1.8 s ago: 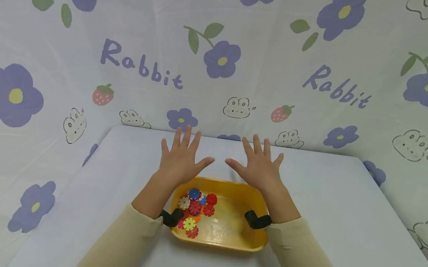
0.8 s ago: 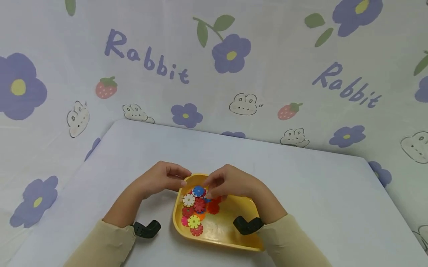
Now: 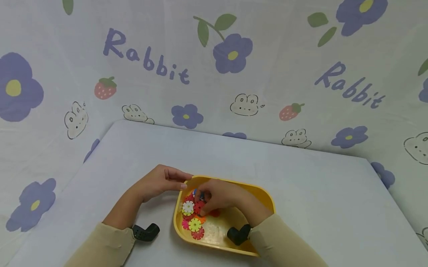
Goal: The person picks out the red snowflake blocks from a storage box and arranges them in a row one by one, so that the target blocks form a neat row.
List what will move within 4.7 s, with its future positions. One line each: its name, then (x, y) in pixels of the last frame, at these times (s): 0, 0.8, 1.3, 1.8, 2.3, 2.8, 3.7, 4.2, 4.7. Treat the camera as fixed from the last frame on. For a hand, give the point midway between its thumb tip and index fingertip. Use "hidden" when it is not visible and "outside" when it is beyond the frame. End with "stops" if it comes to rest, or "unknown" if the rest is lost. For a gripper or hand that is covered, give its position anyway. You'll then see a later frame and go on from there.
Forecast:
red snowflake block: (199, 208) (199, 208) (200, 201) (253, 166) (281, 162) (272, 173) (270, 174) stops
right hand: (203, 201) (204, 200) (207, 191) (254, 162) (279, 159) (271, 167) (270, 171) stops

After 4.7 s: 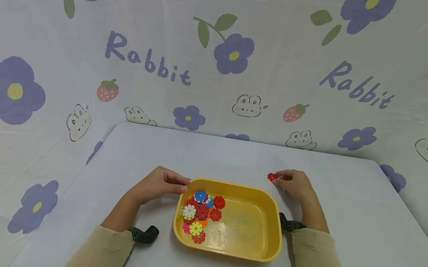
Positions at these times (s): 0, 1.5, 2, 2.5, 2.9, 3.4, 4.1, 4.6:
red snowflake block: (202, 211) (202, 211) (202, 211) (200, 213) (199, 212) (200, 215) (239, 162) (277, 169)
right hand: (273, 174) (207, 194) (206, 205) (207, 206) (205, 205) (205, 205) (242, 160) (276, 166)

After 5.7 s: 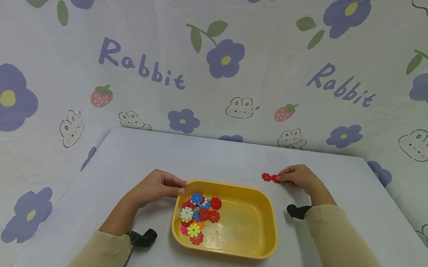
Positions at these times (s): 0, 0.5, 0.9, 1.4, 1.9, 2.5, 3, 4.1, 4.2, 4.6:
red snowflake block: (189, 205) (189, 205) (189, 205) (189, 205) (189, 205) (189, 205) (194, 209) (194, 216) (194, 216) (196, 205)
right hand: (275, 173) (275, 173) (274, 170) (257, 153) (215, 165) (197, 201) (198, 204) (200, 208) (199, 207) (202, 197)

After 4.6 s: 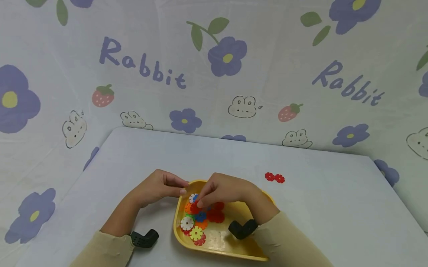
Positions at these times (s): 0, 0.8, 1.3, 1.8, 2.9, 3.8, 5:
red snowflake block: (197, 207) (274, 165) (288, 167) (293, 175) (289, 179) stops
right hand: (203, 199) (273, 161) (285, 161) (291, 167) (287, 171) (284, 176) (286, 172)

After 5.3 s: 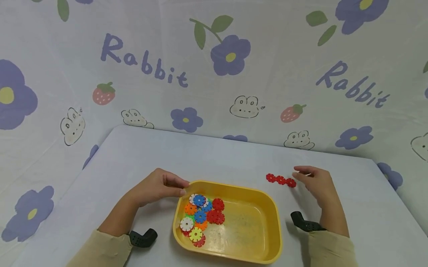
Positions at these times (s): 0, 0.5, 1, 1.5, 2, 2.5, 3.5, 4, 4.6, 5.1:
red snowflake block: (219, 218) (219, 218) (219, 218) (215, 217) (206, 211) (202, 209) (225, 176) (281, 161) (301, 170) (303, 183)
right hand: (290, 166) (268, 152) (216, 192) (219, 206) (212, 207) (206, 206) (226, 175) (276, 160) (296, 164) (298, 175)

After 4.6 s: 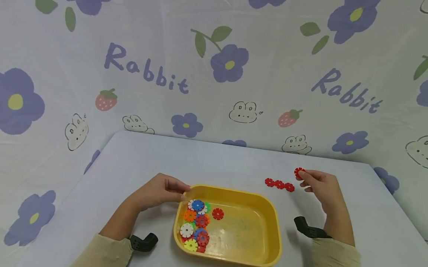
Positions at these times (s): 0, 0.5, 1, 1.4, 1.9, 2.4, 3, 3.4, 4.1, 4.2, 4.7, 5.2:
red snowflake block: (300, 174) (302, 187) (301, 189) stops
right hand: (294, 168) (296, 178) (296, 180) (297, 182) (296, 184) (296, 184) (296, 181) (280, 159) (202, 199) (201, 200) (202, 203) (204, 207)

